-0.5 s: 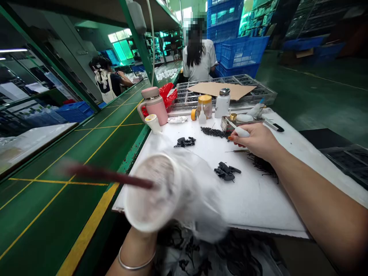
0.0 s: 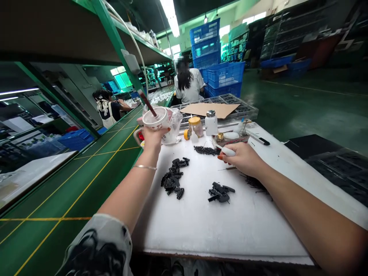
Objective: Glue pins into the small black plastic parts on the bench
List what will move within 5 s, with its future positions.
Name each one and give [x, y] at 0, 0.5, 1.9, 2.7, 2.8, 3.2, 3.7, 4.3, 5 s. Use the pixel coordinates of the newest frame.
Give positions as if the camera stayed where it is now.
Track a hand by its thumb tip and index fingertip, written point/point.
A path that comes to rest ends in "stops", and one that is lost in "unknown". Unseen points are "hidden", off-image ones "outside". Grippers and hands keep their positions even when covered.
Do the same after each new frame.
plastic drink cup with straw in clear bag: [160, 123] [171, 127] stops
white glue squeeze bottle: [227, 152] [224, 154] [241, 165] [249, 160] [251, 157] [216, 144] [196, 163] [193, 169] [197, 160]
left hand: [170, 129]/[157, 117] [181, 131]/[173, 126] [180, 160]/[178, 158] [177, 162]/[175, 160] [175, 161]/[172, 159] [178, 164]/[176, 158] [180, 165]/[178, 162] [187, 169]/[183, 163] [184, 166]/[183, 162]
right hand: [218, 157]/[224, 161] [216, 158]/[222, 163] [246, 177]/[245, 171] [256, 171]/[253, 170] [258, 167]/[253, 167] [209, 150]/[209, 153] [188, 165]/[186, 168] [193, 170]/[186, 169] [186, 165]/[193, 166]

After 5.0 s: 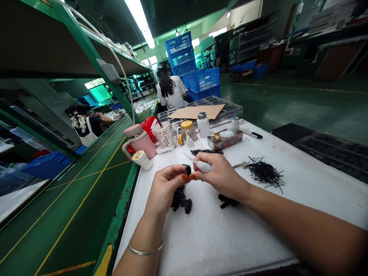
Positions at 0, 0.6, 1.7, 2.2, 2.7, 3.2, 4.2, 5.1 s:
white glue squeeze bottle: [203, 166] [216, 144] [211, 153] [211, 153] [212, 153] [217, 145] [206, 166] [208, 166]
small black plastic part: [187, 170] [189, 173] [191, 176] [191, 176] [191, 175] [190, 174] [197, 180] [192, 175]
left hand: [189, 174]/[186, 170] [193, 176]/[189, 172] [194, 179]/[190, 176] [195, 179]/[190, 176] [194, 179]/[190, 176] [193, 178]/[189, 174] [197, 182]/[192, 172] [196, 180]/[195, 180]
right hand: [191, 173]/[199, 173] [210, 146]/[213, 142] [202, 155]/[208, 158] [202, 156]/[208, 158] [201, 156]/[208, 158] [209, 146]/[214, 149] [197, 177]/[197, 171] [192, 176]/[199, 178]

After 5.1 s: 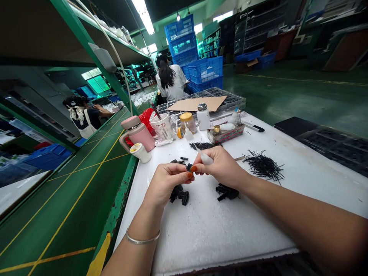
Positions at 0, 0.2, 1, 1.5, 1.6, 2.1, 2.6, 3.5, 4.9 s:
white glue squeeze bottle: [206, 159] [205, 160] [244, 121] [248, 119] [248, 118] [244, 121] [241, 124] [229, 135] [211, 161]
small black plastic part: [189, 168] [189, 167] [223, 126] [226, 122] [226, 122] [223, 125] [219, 128] [209, 141] [192, 168]
tiny black pin: hidden hidden hidden hidden hidden hidden hidden [197, 155] [188, 164]
left hand: [193, 173]/[193, 173] [194, 173]/[193, 172] [197, 165]/[199, 164] [219, 152]/[221, 155] [219, 151]/[220, 155] [206, 150]/[207, 150] [199, 154]/[204, 154] [195, 153]/[190, 155] [187, 161]/[187, 166]
right hand: [189, 168]/[197, 171] [190, 168]/[195, 173] [222, 119]/[229, 125] [229, 113]/[230, 124] [229, 113]/[230, 124] [224, 118]/[227, 127] [221, 122]/[224, 130] [208, 137]/[216, 145] [195, 166]/[203, 174]

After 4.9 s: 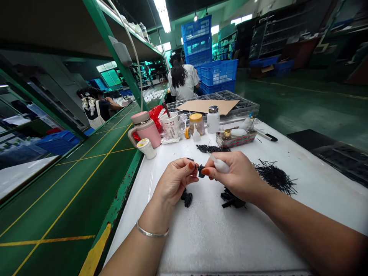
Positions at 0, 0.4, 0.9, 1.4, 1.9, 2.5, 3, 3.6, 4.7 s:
white glue squeeze bottle: [221, 166] [221, 166] [220, 167] [219, 168] [222, 175] [218, 170] [217, 170] [218, 167] [220, 164]
small black plastic part: [201, 171] [200, 170] [200, 170] [201, 171] [200, 181] [201, 182] [201, 180] [201, 181] [204, 180]
left hand: [197, 163]/[194, 167] [196, 162]/[194, 168] [196, 162]/[194, 169] [199, 164]/[195, 171] [197, 174]/[196, 177] [198, 174]/[193, 177] [201, 174]/[195, 176] [198, 172]/[195, 173] [203, 170]/[198, 173]
right hand: [204, 169]/[211, 178] [202, 170]/[211, 178] [202, 169]/[210, 177] [202, 171]/[211, 178] [205, 180]/[209, 186] [202, 180]/[213, 186] [206, 180]/[213, 185] [201, 180]/[210, 183] [203, 178]/[214, 179]

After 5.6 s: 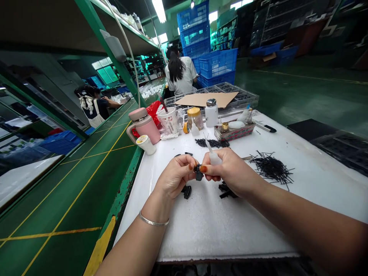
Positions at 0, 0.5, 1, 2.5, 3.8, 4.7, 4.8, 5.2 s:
white glue squeeze bottle: [214, 158] [215, 159] [215, 155] [217, 160] [219, 172] [220, 176] stops
small black plastic part: [198, 172] [198, 171] [197, 167] [203, 162] [195, 165] [195, 171] stops
left hand: [198, 163]/[194, 167] [199, 163]/[195, 167] [195, 158]/[193, 162] [195, 160]/[190, 158] [189, 158]/[187, 160] [193, 164]/[190, 164] stops
right hand: [196, 169]/[207, 173] [195, 168]/[206, 172] [196, 164]/[207, 168] [207, 163]/[209, 163] [200, 166]/[200, 171] [209, 171]/[202, 176] stops

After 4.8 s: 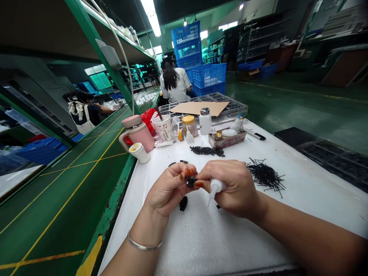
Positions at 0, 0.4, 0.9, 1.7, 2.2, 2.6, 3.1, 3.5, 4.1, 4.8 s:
white glue squeeze bottle: [217, 186] [217, 186] [217, 178] [218, 177] [218, 178] [217, 179] [216, 182] [213, 189] [211, 189] [209, 180]
small black plastic part: [191, 182] [191, 182] [191, 183] [192, 180] [192, 179] [192, 180] [192, 179] [192, 177] [194, 177] [194, 174]
left hand: [189, 174]/[187, 174] [189, 174]/[187, 175] [191, 175]/[187, 177] [182, 167]/[180, 163] [184, 168]/[182, 167] [190, 174]/[186, 174] [190, 176]/[190, 174] [190, 174]/[193, 172] [194, 174]/[194, 173] [196, 175]/[192, 171]
right hand: [206, 182]/[200, 188] [205, 182]/[200, 187] [193, 181]/[197, 187] [196, 177]/[199, 183] [198, 177]/[199, 184] [203, 179]/[200, 185] [205, 179]/[200, 185] [205, 180]/[201, 184] [208, 180]/[207, 186] [207, 176]/[203, 181]

